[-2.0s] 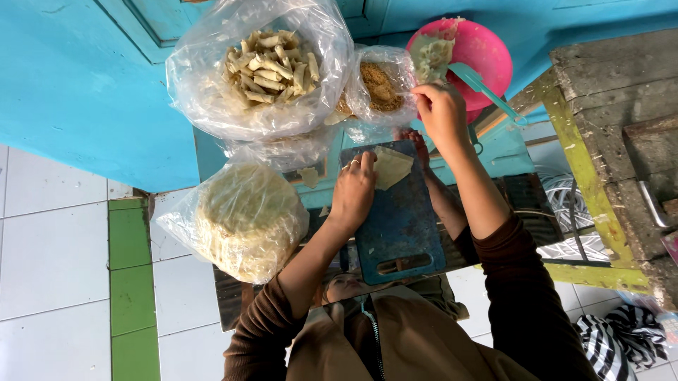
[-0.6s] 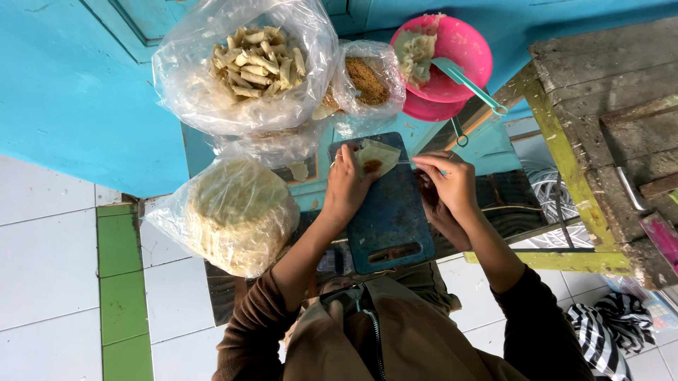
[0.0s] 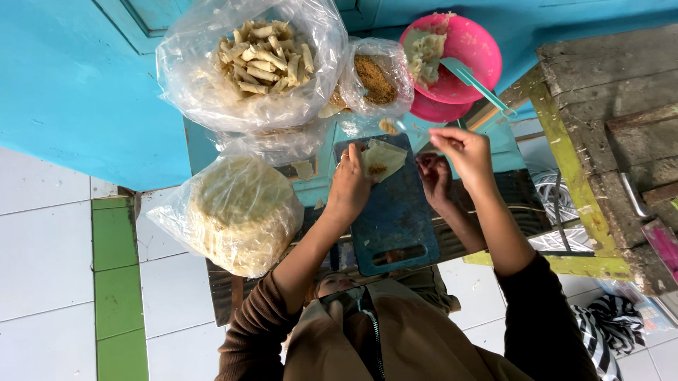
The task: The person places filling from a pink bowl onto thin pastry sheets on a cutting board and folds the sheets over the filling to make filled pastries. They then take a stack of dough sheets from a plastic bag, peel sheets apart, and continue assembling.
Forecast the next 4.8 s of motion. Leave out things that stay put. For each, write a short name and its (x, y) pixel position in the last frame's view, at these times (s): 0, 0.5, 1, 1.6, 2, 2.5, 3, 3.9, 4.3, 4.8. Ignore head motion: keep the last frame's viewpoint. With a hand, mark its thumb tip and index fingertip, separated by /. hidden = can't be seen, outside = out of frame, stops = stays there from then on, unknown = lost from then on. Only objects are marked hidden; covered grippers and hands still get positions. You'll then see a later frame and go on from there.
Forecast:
left hand: (376, 179)/(363, 147) (375, 178)/(368, 154) (367, 168)/(367, 166) (365, 167)/(363, 163) (369, 174)/(370, 169) (372, 175)/(372, 171) (370, 165)/(367, 161) (377, 168)/(367, 158) (371, 161)/(362, 158) (367, 156)/(365, 154)
right hand: (431, 135)/(428, 124) (402, 153)/(409, 147) (395, 186)/(394, 179) (397, 175)/(397, 162) (400, 172)/(399, 164) (391, 172)/(388, 160) (380, 174)/(380, 165) (384, 162)/(383, 156) (380, 156)/(390, 149) (381, 156)/(380, 148)

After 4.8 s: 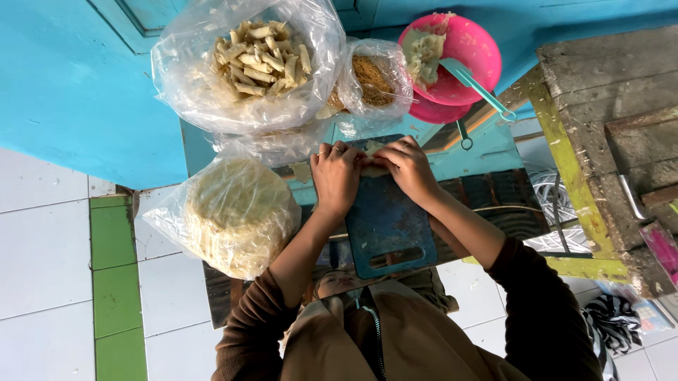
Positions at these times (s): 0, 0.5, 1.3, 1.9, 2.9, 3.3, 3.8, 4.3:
small clear plastic spoon: hidden hidden hidden (388, 97) (380, 97) (404, 123) (399, 162) (398, 168)
left hand: (363, 159)/(361, 156) (369, 157)/(357, 149) (364, 158)/(356, 154) (363, 164)/(357, 145) (367, 172)/(358, 151) (375, 177)/(359, 151) (386, 181)/(360, 145) (386, 181)/(360, 146)
right hand: (377, 159)/(376, 151) (389, 167)/(380, 159) (389, 144)/(381, 130) (393, 101)/(396, 93) (389, 99)/(385, 94) (426, 134)/(421, 127) (420, 165)/(416, 159) (429, 169)/(419, 164)

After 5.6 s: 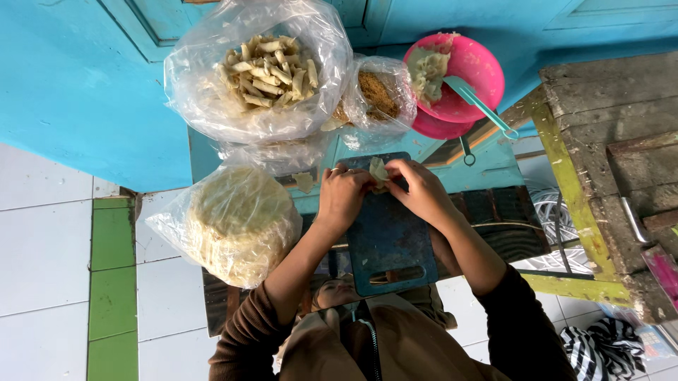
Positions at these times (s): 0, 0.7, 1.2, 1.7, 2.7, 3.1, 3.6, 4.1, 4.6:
thin pastry sheet piece: (378, 175) (377, 168) (377, 169) (376, 168) (379, 162) (376, 156) (380, 154) (380, 162) (355, 51)
left hand: (368, 187)/(371, 184) (378, 193)/(372, 178) (372, 178)/(368, 174) (371, 172)/(362, 169) (375, 154)/(371, 155) (374, 145)/(366, 141) (386, 149)/(380, 131) (383, 148)/(382, 138) (413, 210)/(407, 209)
right hand: (386, 184)/(389, 168) (383, 183)/(385, 177) (384, 177)/(383, 170) (377, 171)/(382, 167) (387, 169)/(383, 162) (387, 161)/(379, 153) (389, 156)/(387, 141) (383, 171)/(386, 155) (363, 58)/(370, 50)

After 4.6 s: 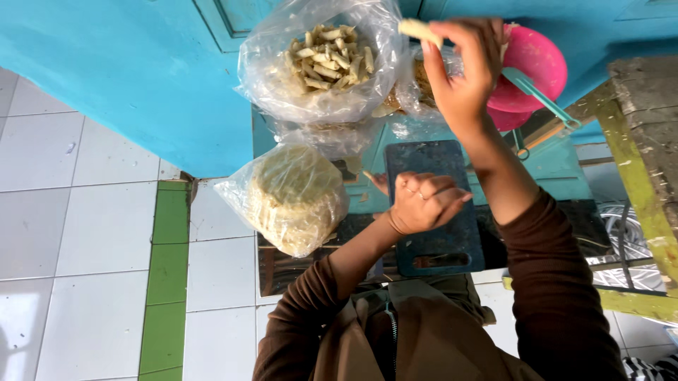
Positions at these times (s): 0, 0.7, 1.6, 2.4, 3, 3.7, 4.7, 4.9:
clear plastic bag of round pastry sheets: (293, 198) (293, 198) (297, 197) (283, 216) (336, 223) (350, 226) (365, 230) (364, 226)
left hand: (467, 195)/(462, 191) (488, 241)/(502, 242) (270, 209)/(266, 200) (240, 235)/(264, 215) (285, 235)/(306, 213) (300, 236)/(319, 217) (321, 236)/(326, 209) (314, 215)/(322, 202)
right hand: (428, 39)/(436, 29) (400, 174)/(401, 162) (331, 218)/(335, 192) (315, 273)/(306, 252) (421, 200)/(419, 185) (465, 198)/(470, 193) (408, 205)/(409, 176) (409, 211)/(393, 200)

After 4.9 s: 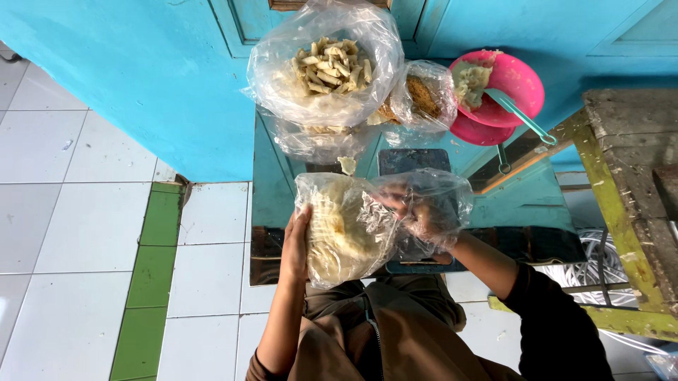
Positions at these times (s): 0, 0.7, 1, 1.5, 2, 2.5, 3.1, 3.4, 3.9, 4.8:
clear plastic bag of round pastry sheets: (352, 225) (358, 222) (355, 219) (357, 212) (369, 209) (369, 214) (349, 214) (327, 220) (222, 221) (324, 222)
stack of round pastry sheets: hidden hidden hidden hidden hidden (393, 216) (371, 213) (398, 228) (431, 204) (419, 191)
left hand: (305, 213)/(313, 202) (333, 194)/(343, 197) (334, 184)/(340, 185) (354, 204)/(332, 155) (363, 201)/(341, 149) (358, 200)/(332, 150) (335, 213)/(313, 182) (304, 215)/(290, 186) (178, 237)/(174, 219) (308, 245)/(313, 229)
right hand: (395, 214)/(380, 202) (387, 231)/(384, 217) (383, 222)/(379, 215) (382, 216)/(376, 214) (394, 224)/(384, 219) (406, 235)/(400, 232) (392, 230)/(375, 219) (416, 239)/(418, 240) (448, 207)/(458, 186) (374, 175)/(337, 189)

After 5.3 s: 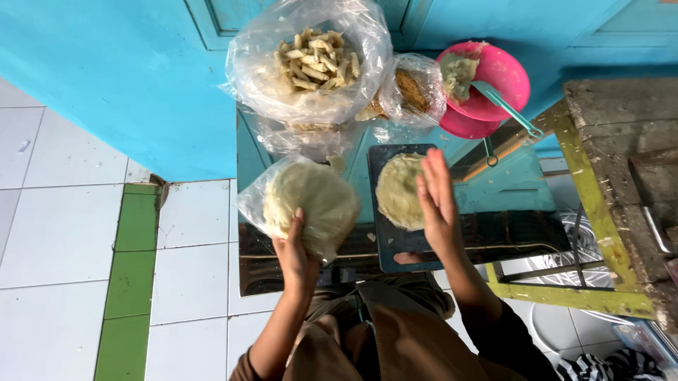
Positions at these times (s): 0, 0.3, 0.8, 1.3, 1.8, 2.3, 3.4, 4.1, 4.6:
clear plastic bag of round pastry sheets: (304, 204) (299, 167) stops
stack of round pastry sheets: (404, 190) (404, 190) (413, 194) (399, 190) (379, 185) (368, 183) (373, 190) (369, 190) (365, 185)
left hand: (297, 214)/(292, 200) (288, 163)/(276, 153) (394, 224)/(379, 199) (333, 175)/(380, 166) (340, 195)/(361, 181) (361, 217)/(363, 194) (379, 227)/(373, 194) (346, 206)/(363, 193) (326, 204)/(356, 187)
right hand: (424, 190)/(438, 155) (444, 176)/(449, 155) (415, 186)/(428, 171) (437, 215)/(429, 213) (383, 217)/(383, 207) (379, 214)/(380, 207) (398, 214)/(396, 209) (384, 190)/(387, 178) (362, 207)/(362, 198)

